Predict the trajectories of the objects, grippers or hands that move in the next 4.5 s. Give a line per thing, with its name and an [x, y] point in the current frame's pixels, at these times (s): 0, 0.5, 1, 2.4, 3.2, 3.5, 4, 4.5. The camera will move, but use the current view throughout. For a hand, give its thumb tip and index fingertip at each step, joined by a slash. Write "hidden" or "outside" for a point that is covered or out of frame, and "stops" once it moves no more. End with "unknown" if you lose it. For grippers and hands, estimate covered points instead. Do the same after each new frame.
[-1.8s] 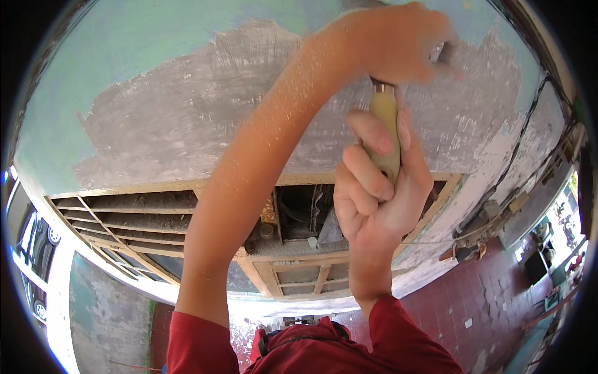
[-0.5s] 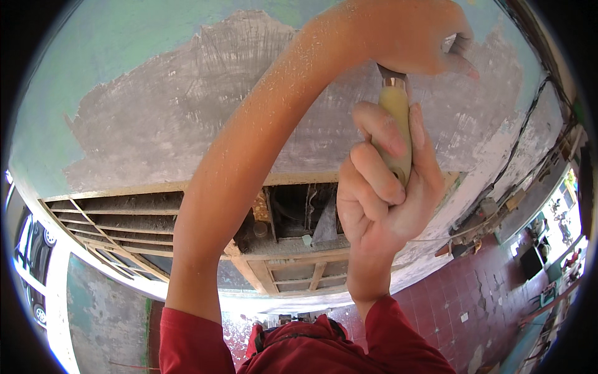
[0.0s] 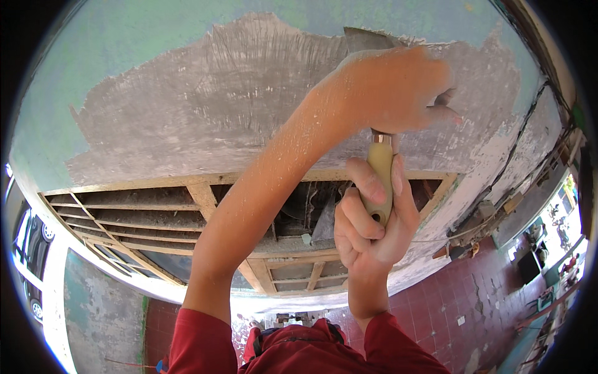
metal paint scraper with pale yellow handle: [382, 134] [395, 80] [374, 148] [373, 121] [358, 140] [365, 84] [347, 110] [338, 142]
left hand: [451, 121]/[429, 99] [469, 76]/[446, 55] [440, 124]/[423, 102] [440, 91]/[427, 76] [425, 105]/[413, 92] [445, 54]/[429, 44] [422, 73]/[407, 62] [414, 100]/[394, 89]
right hand: [405, 157]/[380, 113] [419, 112]/[392, 65] [393, 166]/[367, 125] [395, 141]/[364, 100] [382, 154]/[350, 115] [397, 104]/[354, 65] [372, 129]/[338, 91] [359, 157]/[329, 121]

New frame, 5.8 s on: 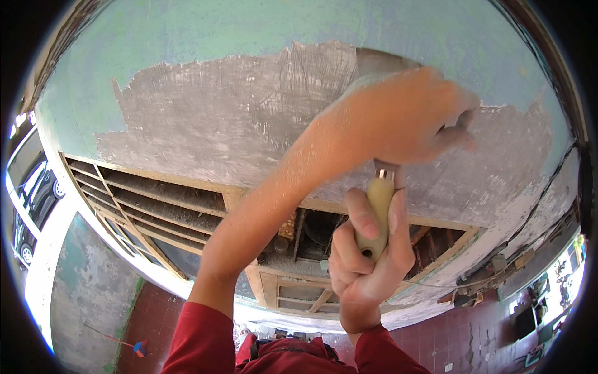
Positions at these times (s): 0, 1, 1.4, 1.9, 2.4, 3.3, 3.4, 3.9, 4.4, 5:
metal paint scraper with pale yellow handle: [386, 168] [336, 285] [336, 279] [310, 293] [286, 296] [285, 299] [285, 301] [290, 301] [309, 288] [388, 210]
left hand: [459, 138]/[450, 124] [332, 270]/[334, 251] [324, 272]/[306, 226] [318, 287]/[327, 284] [287, 281]/[298, 286] [288, 286]/[300, 299] [287, 288]/[302, 302] [294, 288]/[308, 304] [315, 275]/[324, 289] [396, 149]/[399, 184]
right hand: [407, 188]/[386, 147] [349, 306]/[334, 291] [349, 304]/[335, 287] [319, 314]/[311, 302] [362, 362]/[358, 364] [359, 355]/[357, 358] [360, 355]/[358, 358] [362, 346]/[362, 348] [319, 324]/[310, 312] [388, 266]/[398, 200]

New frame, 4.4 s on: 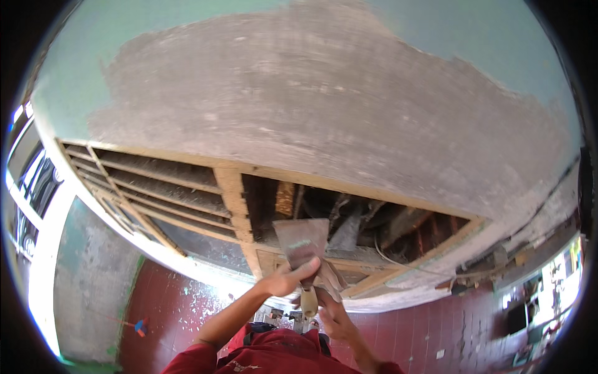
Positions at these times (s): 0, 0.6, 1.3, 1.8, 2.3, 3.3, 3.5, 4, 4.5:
metal paint scraper with pale yellow handle: [306, 269] [394, 194] [402, 168] [402, 163] [415, 137] [399, 163] [402, 171] [393, 164] [383, 157]
left hand: [311, 256]/[320, 271] [408, 123]/[409, 164] [408, 74]/[397, 123] [406, 71]/[390, 119] [414, 50]/[401, 95] [390, 60]/[388, 102] [399, 62]/[390, 102] [387, 69]/[380, 103] [410, 216]/[409, 150]
right hand: [315, 308]/[305, 294] [391, 260]/[405, 182] [415, 219]/[411, 145] [414, 215]/[410, 144] [429, 194]/[422, 127] [397, 241]/[374, 249] [395, 245]/[377, 250] [387, 241]/[367, 246] [392, 239]/[364, 246]

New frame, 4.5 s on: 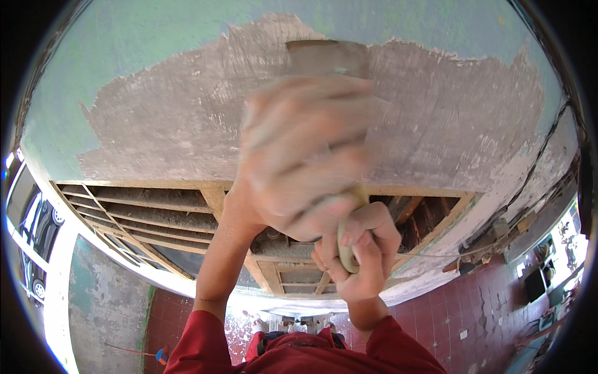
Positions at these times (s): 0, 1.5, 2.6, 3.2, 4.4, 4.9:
metal paint scraper with pale yellow handle: [344, 154] [323, 154] [301, 145] [301, 135] [303, 155] [308, 143]
left hand: [361, 205]/[362, 144] [303, 89]/[318, 52] [294, 80]/[312, 39] [290, 73]/[305, 31] [292, 81]/[312, 43] [299, 80]/[320, 39]
right hand: [364, 230]/[340, 240] [300, 268]/[316, 263] [263, 243]/[298, 257] [265, 229]/[299, 248] [269, 246]/[303, 256] [269, 250]/[301, 256]

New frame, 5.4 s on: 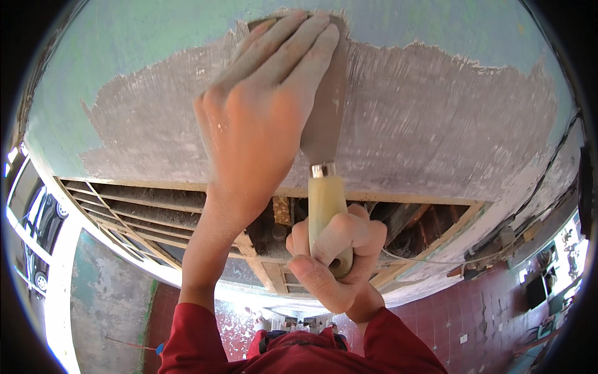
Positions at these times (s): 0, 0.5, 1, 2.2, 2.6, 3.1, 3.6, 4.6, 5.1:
metal paint scraper with pale yellow handle: [321, 150] [325, 163] [340, 174] [332, 145] [342, 141] [334, 134] [340, 111] [335, 143] [345, 116]
left hand: [306, 77]/[328, 33] [303, 83]/[329, 40] [318, 95]/[345, 59] [313, 64]/[345, 30] [323, 62]/[345, 28] [315, 56]/[333, 30] [317, 43]/[341, 16] [320, 56]/[339, 33] [323, 47]/[345, 24]
right hand: [281, 260]/[317, 267] [288, 263]/[324, 267] [306, 267]/[331, 261] [286, 222]/[320, 230] [289, 225]/[330, 234] [295, 219]/[331, 229] [295, 208]/[326, 216] [297, 228]/[322, 226] [296, 225]/[326, 226]

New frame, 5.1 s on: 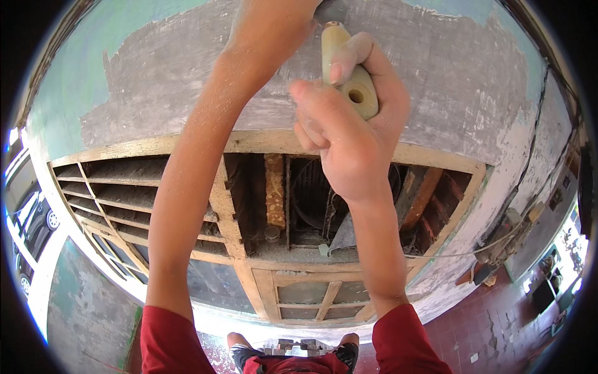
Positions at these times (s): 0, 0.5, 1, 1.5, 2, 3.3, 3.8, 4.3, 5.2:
metal paint scraper with pale yellow handle: [333, 26] [327, 46] [327, 31] [268, 63] [244, 50] [233, 36] [236, 45] [289, 67] [350, 59]
left hand: [314, 3]/outside [311, 10]/outside [315, 3]/outside [251, 41]/[260, 5] [235, 30]/[238, 11] [237, 22]/outside [228, 22]/outside [285, 36]/[303, 8] [344, 28]/[351, 13]
right hand: [295, 97]/[327, 96] [288, 105]/[327, 101] [293, 101]/[325, 100] [248, 133]/[275, 125] [216, 122]/[248, 108] [199, 110]/[242, 93] [199, 115]/[236, 101] [252, 143]/[285, 132] [318, 130]/[364, 115]

